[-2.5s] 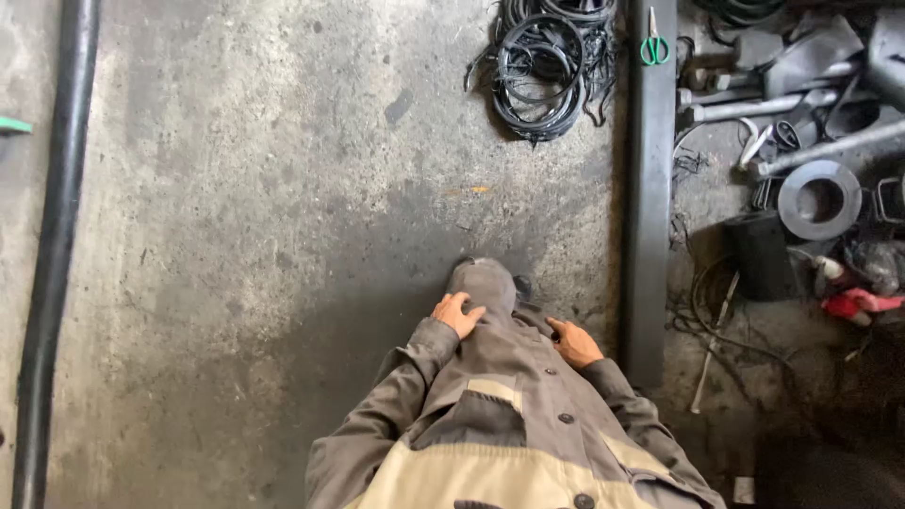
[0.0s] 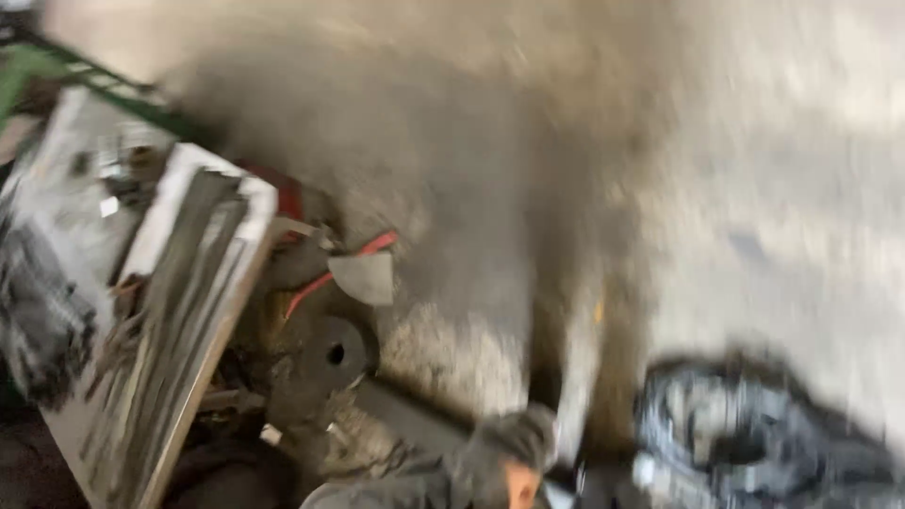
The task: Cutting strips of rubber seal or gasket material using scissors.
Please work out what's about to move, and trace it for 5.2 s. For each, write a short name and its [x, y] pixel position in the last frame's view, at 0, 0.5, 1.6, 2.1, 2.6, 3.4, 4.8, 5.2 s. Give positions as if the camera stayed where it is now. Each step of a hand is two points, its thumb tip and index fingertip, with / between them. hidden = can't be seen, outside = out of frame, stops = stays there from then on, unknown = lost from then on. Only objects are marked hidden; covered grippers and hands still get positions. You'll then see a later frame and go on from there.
black rubber gasket ring: [700, 410] [752, 403] [727, 446] [707, 464] [673, 429] [674, 409] [623, 364] [615, 360]
green-handled scissors: outside outside outside outside outside outside [691, 502] [647, 478]
left hand: [546, 474]/[542, 464] [603, 425]/[600, 416] [621, 405]/[621, 395] [638, 388]/[645, 404] [659, 427]/[655, 423] [661, 403]/[667, 398] [617, 349]/[644, 367] [617, 353]/[651, 373]
right hand: [652, 495]/[655, 468] [658, 431]/[679, 422] [748, 475]/[743, 474] outside [718, 486]/[724, 480] outside [708, 442]/[737, 434] [667, 446]/[690, 436]

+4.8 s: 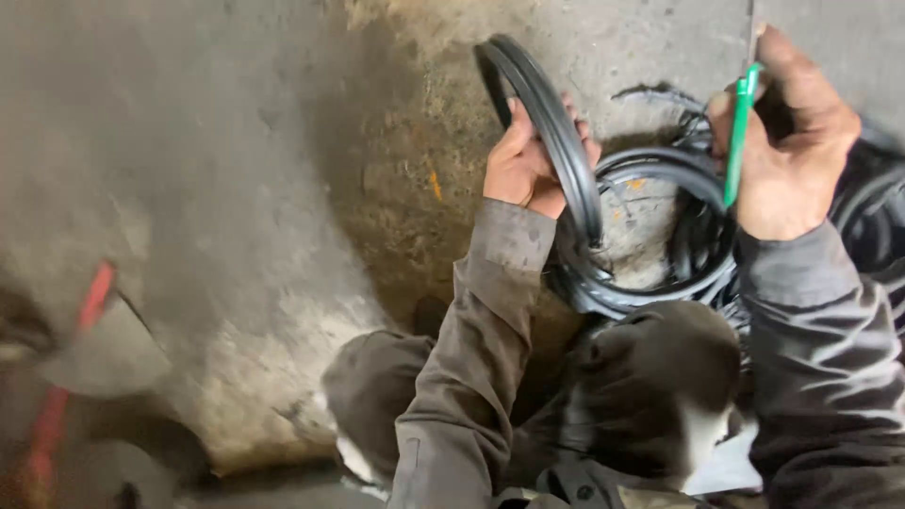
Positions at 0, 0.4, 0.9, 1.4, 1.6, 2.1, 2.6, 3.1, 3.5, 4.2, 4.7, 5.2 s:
black rubber gasket ring: [549, 141] [523, 137] [628, 177] [688, 191] [713, 206] [845, 208] [794, 221] [789, 223] [786, 227] stops
green-handled scissors: [745, 99] [632, 141] [814, 245] outside outside outside [879, 345] [875, 343] [867, 345] [859, 345] [865, 339] [873, 333]
left hand: [511, 105]/[564, 104] [503, 97]/[572, 90] [577, 126]/[642, 102] [660, 125]/[726, 111] [697, 134]/[761, 133] [826, 109]/outside [770, 186]/[824, 216] [765, 199]/[813, 232] [763, 211]/[807, 238] [762, 219]/[797, 247] [761, 223]/[798, 252] [762, 229]/[799, 258]
right hand: [723, 106]/[756, 46] [670, 175]/[689, 122] [768, 285]/[824, 241] [848, 449]/outside [850, 452]/outside [818, 404]/[862, 389] [775, 379]/[828, 358] [767, 381]/[821, 356] [759, 384]/[812, 359] [756, 387]/[806, 355] [761, 378]/[808, 351] [766, 370]/[810, 343]

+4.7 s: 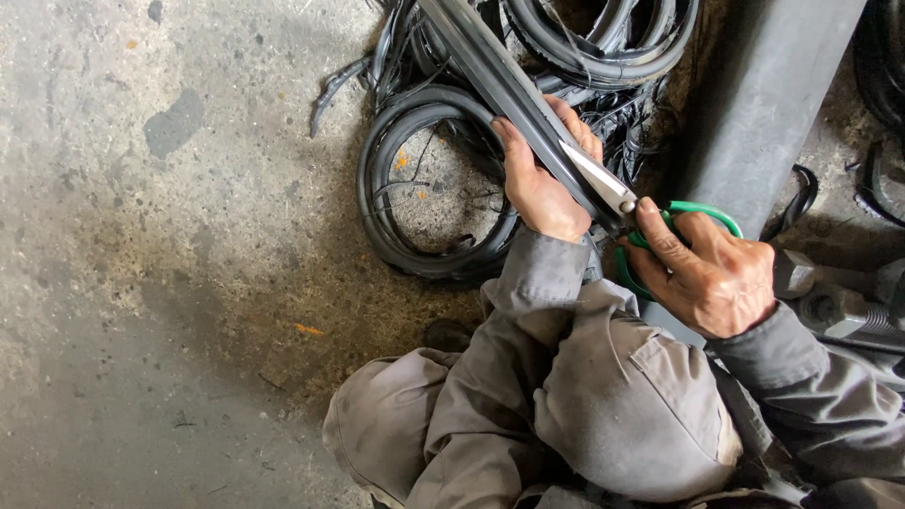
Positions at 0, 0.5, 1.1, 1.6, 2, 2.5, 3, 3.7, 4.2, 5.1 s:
black rubber gasket ring: [516, 102] [519, 103] [520, 118] [521, 115] [523, 109] [521, 105] [528, 105] [513, 122] [516, 112] [515, 111]
green-handled scissors: [633, 212] [630, 205] [646, 218] [634, 214] [630, 208] [621, 199] [618, 185] [624, 208] stops
left hand: [489, 125]/[553, 106] [498, 127]/[561, 108] [471, 111]/[542, 99] [469, 112]/[540, 93] [474, 109]/[548, 99] [483, 114]/[555, 100] [501, 117]/[567, 110] [443, 111]/[526, 96] [462, 105]/[542, 90] [456, 103]/[531, 83]
right hand: [634, 254]/[641, 203] [631, 242]/[637, 194] [647, 254]/[656, 201] [634, 261]/[644, 202] [632, 250]/[638, 195] [622, 240]/[628, 185] [618, 226]/[626, 170] [627, 249]/[632, 189] stops

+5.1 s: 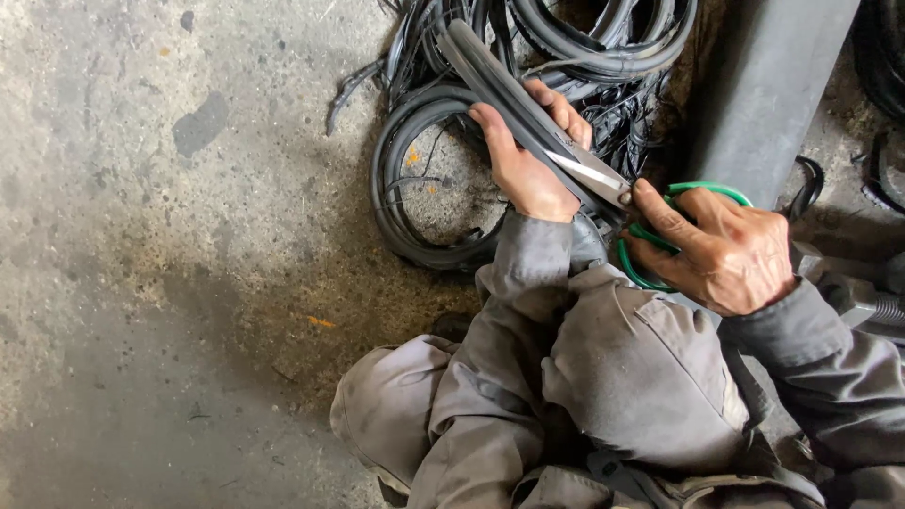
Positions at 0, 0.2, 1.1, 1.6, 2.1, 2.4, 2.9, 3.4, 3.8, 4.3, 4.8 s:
black rubber gasket ring: [526, 119] [528, 114] [520, 107] [504, 125] [500, 106] [488, 108] [476, 116] [497, 114] [506, 149] [486, 135] [471, 137]
green-handled scissors: [632, 202] [628, 193] [606, 169] [614, 172] [617, 123] [646, 149] [619, 154] [607, 124] [661, 138] [663, 193] [559, 180]
left hand: [470, 113]/[541, 92] [477, 108]/[548, 96] [470, 101]/[543, 83] [388, 99]/[437, 79] [436, 106]/[503, 65] [399, 96]/[460, 62] [351, 114]/[400, 84] [392, 94]/[449, 62] [407, 111]/[468, 77] [406, 131]/[468, 84] [402, 137]/[454, 97]
right hand: [635, 244]/[637, 186] [633, 233]/[634, 177] [609, 209]/[613, 150] [616, 211]/[609, 154] [594, 158]/[605, 94] [626, 176]/[644, 124] [607, 196]/[620, 136] [595, 174]/[602, 103] [640, 173]/[661, 108] [644, 234]/[662, 166] [566, 219]/[572, 157]

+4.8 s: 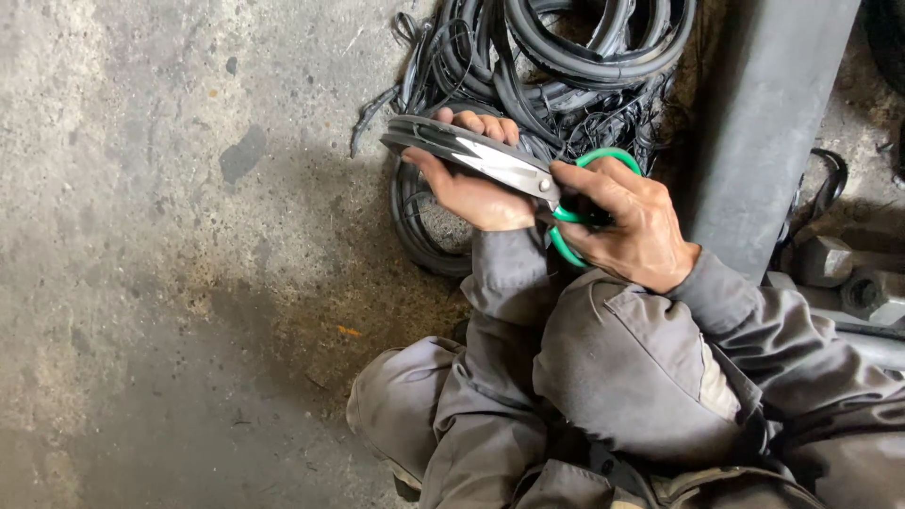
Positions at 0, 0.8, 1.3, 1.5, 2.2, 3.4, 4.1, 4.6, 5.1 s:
black rubber gasket ring: [467, 153] [480, 130] [520, 159] [530, 165] [473, 179] [471, 150] [477, 147] [485, 148] [492, 146]
green-handled scissors: [549, 189] [608, 180] [748, 38] [741, 19] [568, 202] [612, 209] [596, 200] [613, 201] [607, 204]
left hand: [403, 157]/[448, 117] [441, 132]/[495, 97] [435, 110]/[499, 96] [452, 106]/[518, 98] [372, 120]/[389, 110] [382, 121]/[421, 92] [387, 116]/[425, 89] [395, 118]/[435, 94] [412, 119]/[457, 95]
right hand: [560, 226]/[558, 167] [591, 196]/[604, 144] [721, 56]/[734, 52] outside/[743, 13] [578, 238]/[563, 193] [615, 237]/[620, 188] [601, 227]/[599, 183] [610, 231]/[616, 176] [613, 237]/[613, 184]

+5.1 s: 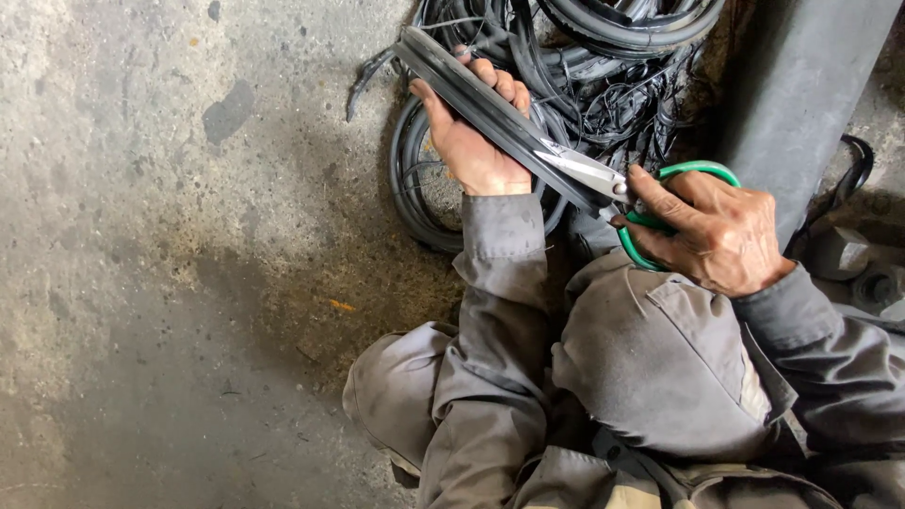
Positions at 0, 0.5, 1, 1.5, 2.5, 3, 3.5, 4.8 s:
black rubber gasket ring: [502, 122] [507, 119] [507, 123] [517, 121] [519, 124] [518, 117] [524, 119] [528, 120]
green-handled scissors: [625, 191] [634, 178] [632, 192] [640, 193] [649, 199] [646, 189] [648, 199] [651, 192]
left hand: [413, 87]/[466, 62] [422, 85]/[476, 61] [425, 89]/[478, 66] [443, 88]/[493, 67] [458, 128]/[535, 93] [464, 116]/[543, 96] [454, 98]/[532, 78] [460, 109]/[522, 86]
right hand: [628, 227]/[634, 169] [633, 220]/[644, 164] [632, 225]/[640, 171] [642, 227]/[649, 173] [646, 231]/[659, 175] [649, 228]/[656, 170] [651, 236]/[660, 179] [647, 226]/[659, 169]

